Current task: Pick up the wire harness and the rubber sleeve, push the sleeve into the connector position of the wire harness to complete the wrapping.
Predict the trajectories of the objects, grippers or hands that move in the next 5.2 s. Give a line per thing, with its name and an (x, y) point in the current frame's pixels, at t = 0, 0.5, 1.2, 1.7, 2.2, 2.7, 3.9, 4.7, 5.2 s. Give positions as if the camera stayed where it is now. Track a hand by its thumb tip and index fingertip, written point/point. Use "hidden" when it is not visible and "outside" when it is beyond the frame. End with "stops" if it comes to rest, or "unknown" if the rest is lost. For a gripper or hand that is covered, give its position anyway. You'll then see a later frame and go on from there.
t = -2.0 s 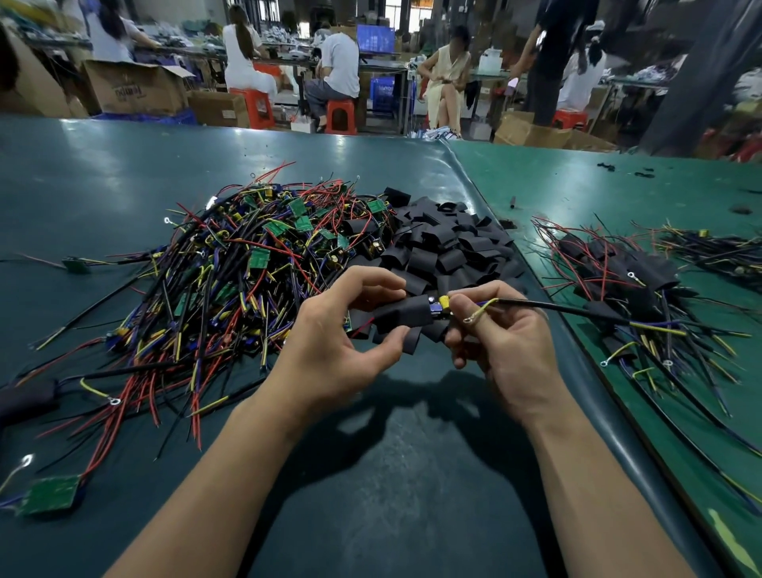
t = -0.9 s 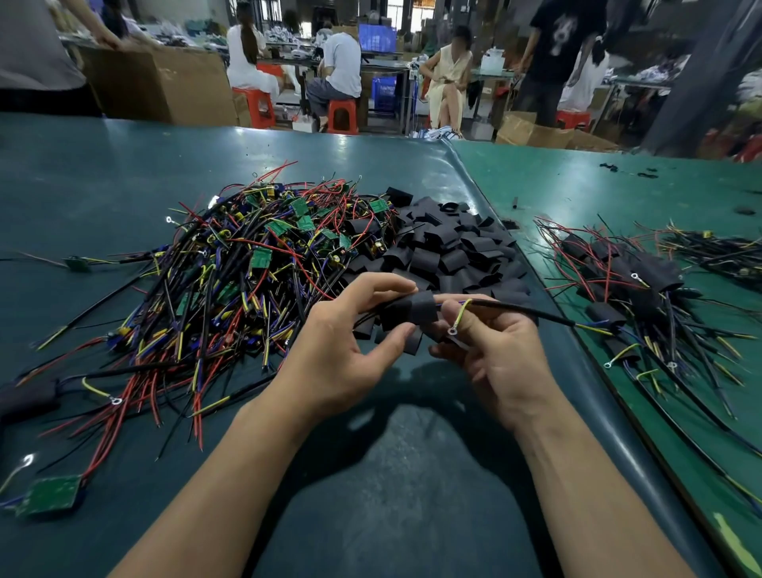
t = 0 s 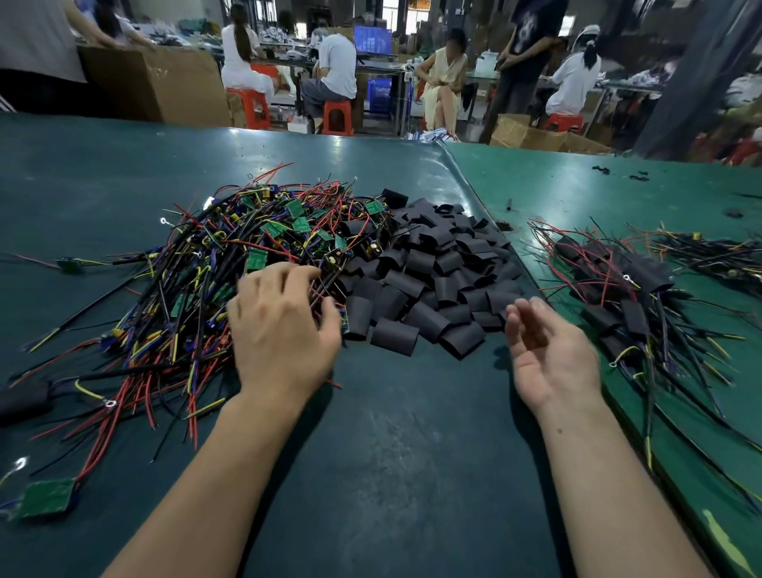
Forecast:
wire harness with circuit board: (256, 259) (261, 260) (445, 316) (523, 294) (509, 300) (510, 281) (540, 293) (534, 294) (534, 295)
black rubber sleeve: (394, 336) (394, 336) (401, 339) (404, 340) (387, 363) (365, 315) (380, 326) stops
left hand: (328, 296)/(312, 270) (255, 269)/(248, 268) (438, 355)/(445, 340) (408, 354)/(400, 279) (405, 368)/(408, 338) (386, 322)/(374, 283) (396, 337)/(389, 288) stops
right hand: (524, 302)/(525, 300) (486, 301)/(482, 294) (449, 287)/(409, 305) (519, 281)/(512, 263) (508, 280)/(493, 275) (514, 280)/(495, 270) (522, 273)/(540, 288) (499, 285)/(514, 279) (499, 286)/(514, 282)

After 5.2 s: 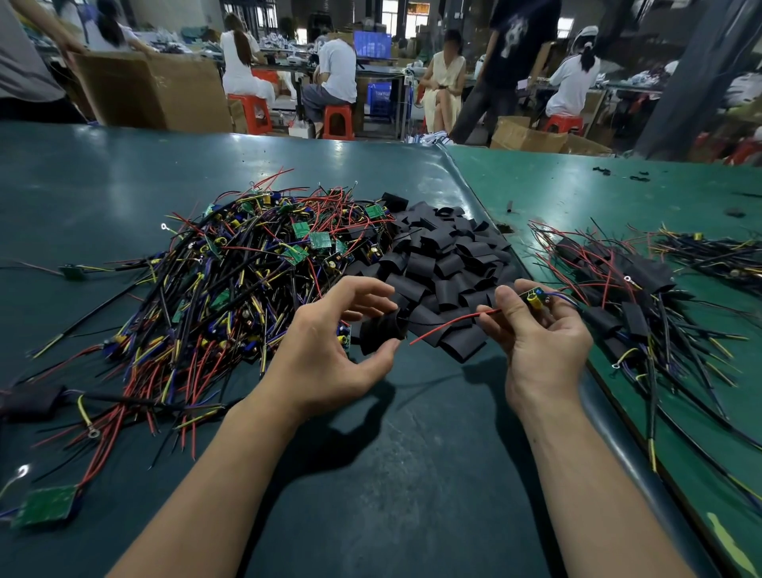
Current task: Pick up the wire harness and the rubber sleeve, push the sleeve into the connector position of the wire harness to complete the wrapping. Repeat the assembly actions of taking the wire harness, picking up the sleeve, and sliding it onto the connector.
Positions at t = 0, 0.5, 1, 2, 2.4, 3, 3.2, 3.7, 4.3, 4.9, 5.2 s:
wire harness with circuit board: (535, 298) (533, 297) (522, 293) (432, 319) (421, 312) (422, 317) (423, 315) (428, 323) (642, 333) stops
black rubber sleeve: (382, 330) (387, 344) (377, 334) (399, 333) (392, 330) (395, 325) (395, 323) (401, 329) (631, 319) stops
left hand: (396, 342)/(391, 290) (400, 354)/(406, 300) (398, 344)/(398, 300) (415, 344)/(413, 299) (409, 336)/(404, 291) (411, 333)/(406, 298) (414, 333)/(407, 295) (412, 342)/(414, 302) (381, 302)/(376, 280) (295, 290)/(288, 273) (290, 267)/(285, 272)
right hand: (500, 289)/(515, 285) (498, 290)/(513, 284) (489, 287)/(501, 282) (435, 304)/(426, 295) (430, 315)/(425, 301) (427, 318)/(422, 309) (424, 320)/(420, 315) (422, 326)/(413, 319) (596, 297)/(595, 306) (516, 301)/(512, 288) (498, 305)/(491, 293)

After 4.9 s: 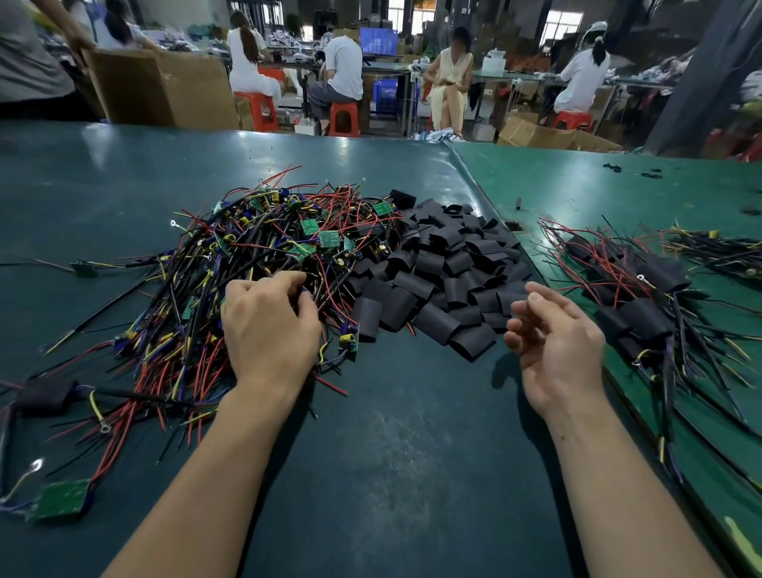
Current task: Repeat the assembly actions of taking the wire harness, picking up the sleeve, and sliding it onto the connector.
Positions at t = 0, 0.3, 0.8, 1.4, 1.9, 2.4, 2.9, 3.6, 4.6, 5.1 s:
wire harness with circuit board: (300, 286) (287, 283) (388, 283) (451, 337) (497, 295) (510, 294) (518, 302) (526, 308) (517, 312) (512, 313)
black rubber sleeve: (367, 318) (367, 318) (367, 318) (370, 327) (372, 333) (382, 346) (377, 301) (373, 297) (368, 307) (389, 322)
left hand: (304, 287)/(297, 270) (299, 264)/(294, 269) (386, 296)/(381, 268) (444, 333)/(450, 305) (398, 333)/(381, 337) (397, 351)/(385, 315) (391, 309)/(380, 284) (386, 307)/(371, 270) (382, 321)/(373, 278) (398, 340)/(395, 293)
right hand: (527, 299)/(523, 286) (508, 303)/(501, 291) (441, 314)/(429, 317) (466, 300)/(426, 313) (492, 305)/(492, 276) (515, 281)/(505, 279) (495, 296)/(510, 284) (482, 304)/(498, 288) (471, 313)/(487, 298) (464, 311)/(477, 296)

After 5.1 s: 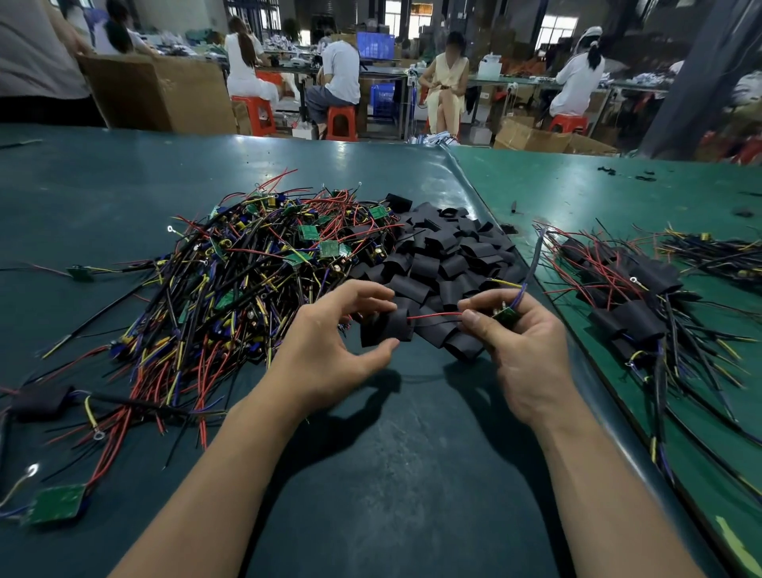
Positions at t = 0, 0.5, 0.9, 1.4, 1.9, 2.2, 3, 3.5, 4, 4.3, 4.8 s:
wire harness with circuit board: (506, 316) (464, 332) (437, 318) (431, 316) (427, 320) (429, 326) (433, 339) (433, 338) (494, 299) (653, 336) (653, 336)
black rubber sleeve: (385, 325) (406, 334) (402, 330) (402, 329) (395, 326) (399, 330) (405, 343) (401, 342) (480, 294) (643, 321) (643, 321)
left hand: (394, 344)/(390, 296) (418, 349)/(414, 308) (413, 344)/(409, 304) (412, 341)/(410, 305) (408, 335)/(406, 300) (410, 342)/(412, 306) (429, 355)/(415, 315) (427, 355)/(416, 319) (416, 327)/(393, 284) (383, 308)/(375, 288) (329, 307)/(313, 286)
right hand: (459, 314)/(472, 300) (444, 310)/(435, 294) (434, 327)/(448, 310) (430, 326)/(436, 310) (433, 322)/(428, 315) (432, 325)/(429, 324) (431, 330)/(430, 330) (427, 333)/(415, 340) (487, 292)/(494, 302) (583, 320)/(590, 315) (536, 311)/(527, 304)

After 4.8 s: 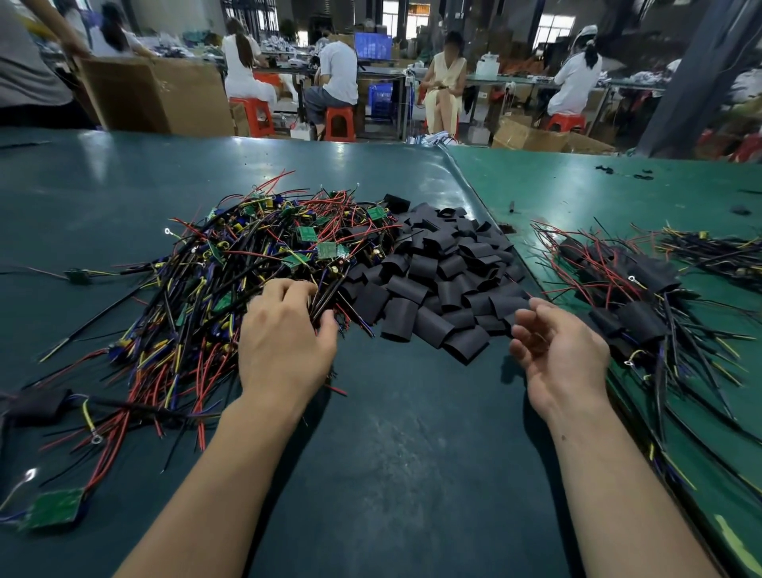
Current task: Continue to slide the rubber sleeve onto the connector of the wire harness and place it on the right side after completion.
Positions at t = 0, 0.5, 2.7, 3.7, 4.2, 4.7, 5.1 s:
wire harness with circuit board: hidden (279, 292) (426, 333) (521, 301) (508, 304) (511, 305) (523, 299)
black rubber sleeve: (399, 319) (399, 319) (399, 319) (399, 319) (399, 319) (390, 340) (379, 354)
wire harness with blue and yellow connector: hidden hidden (381, 323) (372, 308) stops
left hand: (328, 308)/(311, 287) (284, 277)/(280, 267) (417, 323)/(427, 290) (415, 336)/(390, 319) (421, 339)/(405, 334) (398, 343)/(368, 344) (399, 363)/(401, 337)
right hand: (534, 310)/(525, 304) (507, 307)/(500, 301) (426, 314)/(402, 313) (521, 281)/(523, 282) (503, 286)/(510, 287) (509, 285)/(517, 287) (498, 288)/(514, 281)

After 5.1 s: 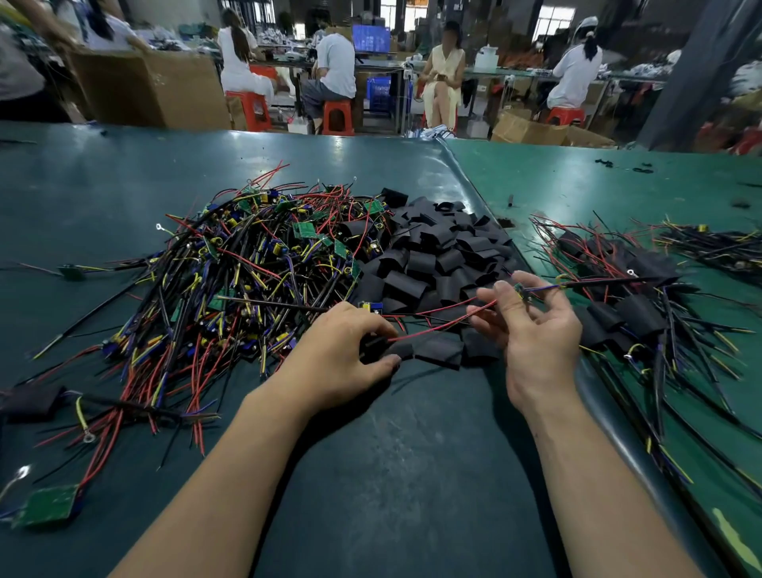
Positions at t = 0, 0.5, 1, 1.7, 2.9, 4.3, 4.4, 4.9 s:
wire harness with circuit board: (522, 293) (532, 296) (537, 296) (531, 303) (426, 307) (465, 289) (545, 273) (623, 317)
black rubber sleeve: (376, 349) (389, 332) (386, 331) (385, 328) (393, 329) (447, 291) (527, 267) (608, 305)
left hand: (397, 358)/(399, 333) (394, 345)/(390, 309) (392, 349)/(392, 308) (391, 347)/(393, 301) (401, 339)/(398, 309) (398, 307)/(388, 284) (391, 305)/(383, 286) (327, 306)/(307, 280)
right hand: (496, 282)/(512, 276) (499, 290)/(526, 274) (503, 289)/(527, 277) (500, 296)/(520, 289) (443, 299)/(435, 296) (471, 285)/(473, 296) (553, 274)/(558, 289) (550, 288)/(537, 292)

